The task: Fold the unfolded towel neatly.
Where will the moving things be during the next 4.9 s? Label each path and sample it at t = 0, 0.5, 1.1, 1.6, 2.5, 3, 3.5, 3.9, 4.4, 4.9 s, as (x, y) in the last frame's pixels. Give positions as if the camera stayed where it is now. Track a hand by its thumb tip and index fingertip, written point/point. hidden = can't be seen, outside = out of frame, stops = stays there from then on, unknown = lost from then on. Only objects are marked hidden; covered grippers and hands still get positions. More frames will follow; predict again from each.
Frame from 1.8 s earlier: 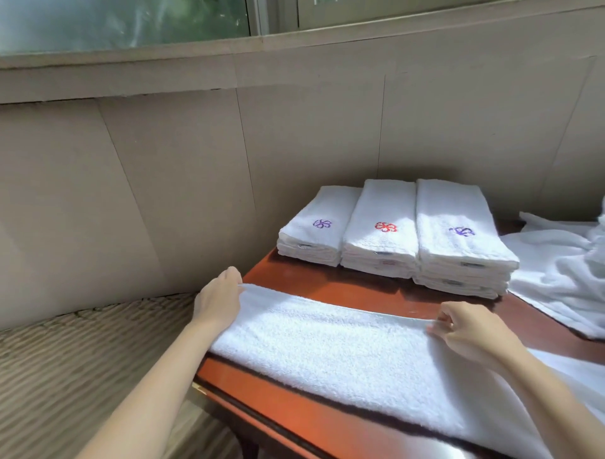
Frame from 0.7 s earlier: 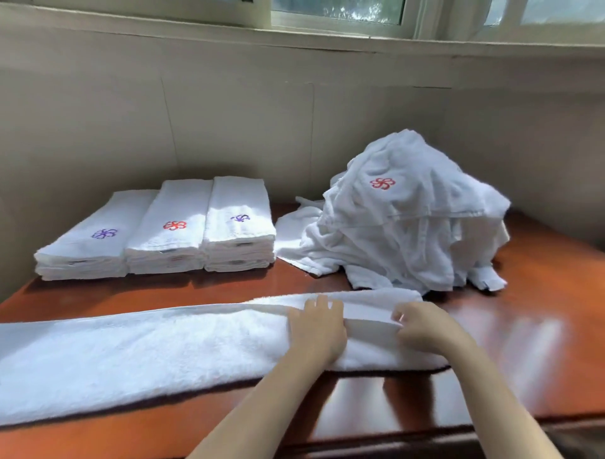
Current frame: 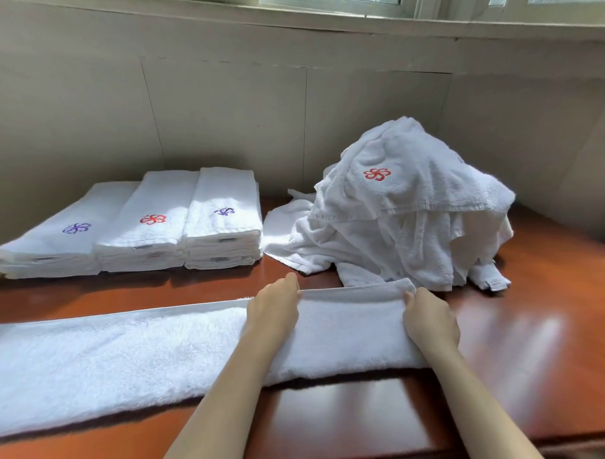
white towel with red flower logo: (189, 350) (185, 351) (221, 362) (241, 356) (293, 359) (325, 333) (375, 349) (356, 351) (351, 350) (350, 349)
left hand: (289, 287)/(291, 289) (295, 290)/(297, 294) (273, 301)/(276, 304) outside (188, 317)/(200, 315) (242, 296)/(247, 287) (306, 319)/(294, 298) (263, 324)/(257, 300) (251, 328)/(241, 297) (248, 332)/(231, 311)
right hand: (412, 289)/(417, 302) (406, 293)/(419, 301) (356, 307)/(352, 302) (252, 314)/(253, 320) (237, 316)/(242, 314) (404, 298)/(379, 269) (472, 310)/(489, 320) (461, 315)/(475, 332) (486, 331)/(474, 310) (475, 327)/(473, 319)

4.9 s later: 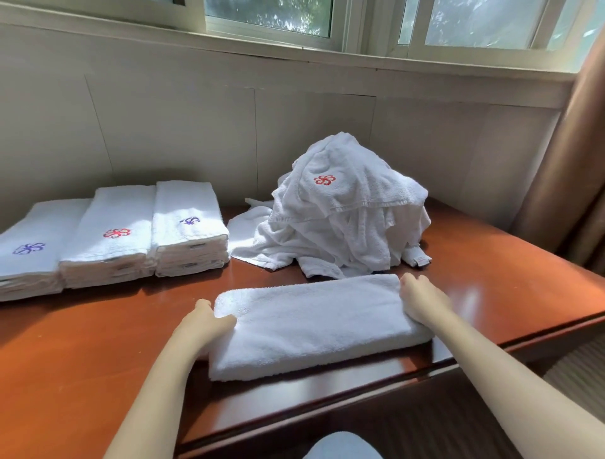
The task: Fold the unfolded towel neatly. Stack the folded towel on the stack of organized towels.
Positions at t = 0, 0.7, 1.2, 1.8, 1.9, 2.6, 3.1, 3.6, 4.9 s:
white towel with red flower logo: (317, 324) (307, 307) (258, 319) (255, 332) (255, 335) (262, 361) (194, 305) (67, 235) (79, 235)
left hand: (229, 321)/(209, 307) (181, 258)/(186, 255) (162, 331)/(158, 334) (161, 343)/(135, 359) (164, 348)/(132, 364) (229, 344)/(230, 295) (128, 281)/(138, 232) (1, 228)/(4, 240) (3, 245)/outside
right hand: (408, 292)/(407, 287) (249, 285)/(244, 277) (314, 276)/(325, 275) (259, 297)/(256, 280) (288, 285)/(289, 270) (291, 298)/(309, 285) (203, 239)/(190, 206) (79, 191)/(73, 189) (48, 206)/(59, 204)

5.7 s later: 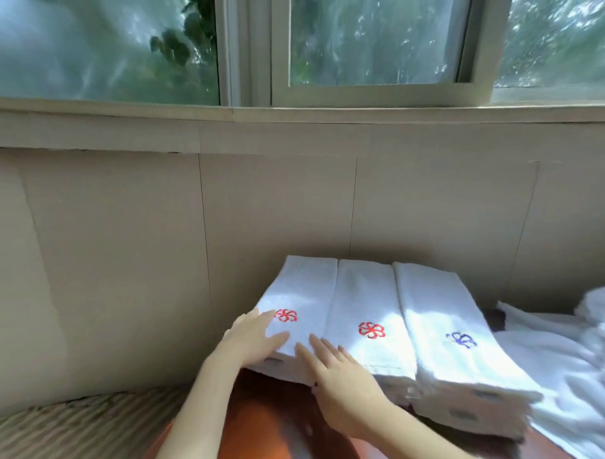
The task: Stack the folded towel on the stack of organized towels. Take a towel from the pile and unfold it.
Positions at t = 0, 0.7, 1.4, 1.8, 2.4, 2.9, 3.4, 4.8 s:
white towel with red flower logo: (298, 299) (313, 298) stops
left hand: (288, 331)/(275, 305) (578, 431)/(586, 437) outside outside unknown
right hand: (317, 380)/(297, 337) outside outside outside unknown

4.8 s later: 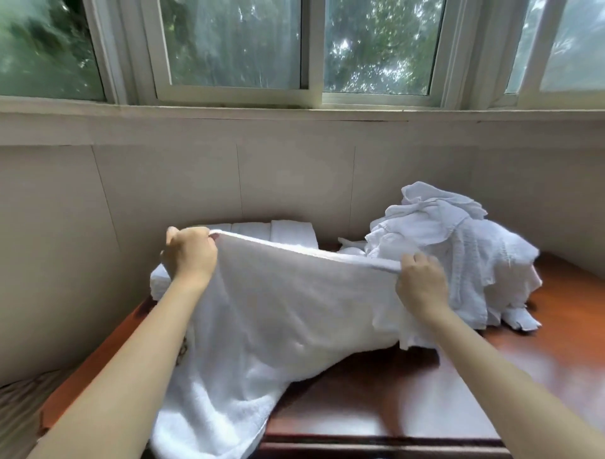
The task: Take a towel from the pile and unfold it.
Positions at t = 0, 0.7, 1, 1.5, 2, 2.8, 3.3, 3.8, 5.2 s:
white towel with red flower logo: (279, 317) (321, 217) (334, 272) (306, 348) (307, 370) (293, 376) (296, 382) (272, 356) (283, 365)
left hand: (203, 234)/(202, 242) (136, 151)/(80, 71) (219, 207)/(195, 156) (259, 324)/(251, 309) (173, 379)/(170, 351) (206, 344)/(197, 327) (224, 338)/(222, 328) (187, 310)/(193, 308) (110, 352)/(113, 345)
right hand: (413, 274)/(410, 268) (555, 113)/(574, 82) (460, 186)/(485, 164) (342, 325)/(346, 313) (286, 329)/(287, 324) (351, 337)/(356, 323) (417, 343)/(418, 341) (329, 308)/(326, 299) (364, 349)/(354, 344)

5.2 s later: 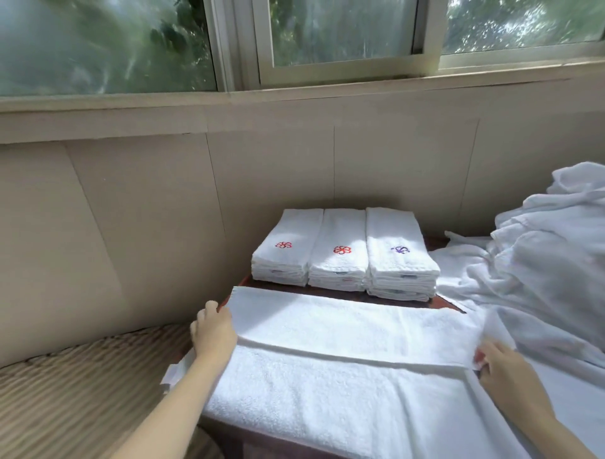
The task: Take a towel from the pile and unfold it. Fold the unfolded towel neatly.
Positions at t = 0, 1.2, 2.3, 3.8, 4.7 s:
white towel with red flower logo: (388, 374) (372, 387) (393, 370) (400, 379) (428, 387)
left hand: (220, 324)/(223, 318) (425, 349)/(426, 340) (506, 391)/(505, 380) (448, 356)/(436, 326) (464, 363)/(461, 339)
right hand: (492, 376)/(481, 368) (520, 373)/(511, 347) (597, 349)/(597, 360) (596, 344)/(594, 352) outside

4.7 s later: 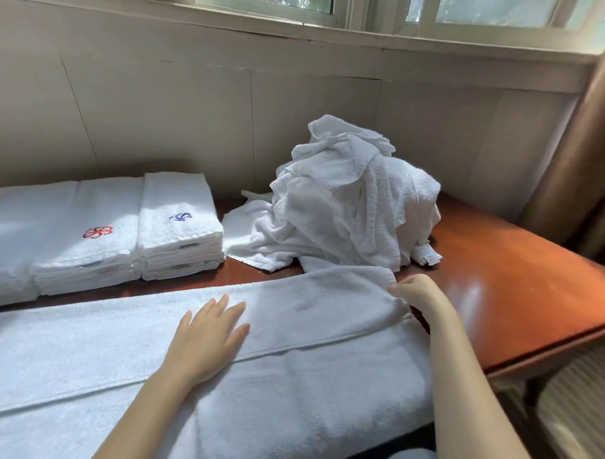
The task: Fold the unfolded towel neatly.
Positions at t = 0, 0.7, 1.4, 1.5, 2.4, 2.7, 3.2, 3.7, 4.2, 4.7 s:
white towel with red flower logo: (217, 360) (210, 361) (187, 370) (170, 376) (154, 329) (166, 327) (181, 329) (185, 338) (209, 349) (212, 339)
left hand: (246, 320)/(245, 296) (242, 316)/(233, 291) outside outside outside outside (20, 318)/(40, 300) (218, 311)/(229, 294) (215, 303)/(217, 311) (223, 294)/(224, 297)
right hand: (391, 292)/(394, 303) (349, 268)/(350, 258) (81, 381)/(79, 351) outside/(8, 417) (152, 283)/(155, 288) (149, 285)/(164, 292) (173, 290)/(193, 282) (355, 331)/(354, 332) (412, 303)/(402, 297) (413, 301)/(407, 296)

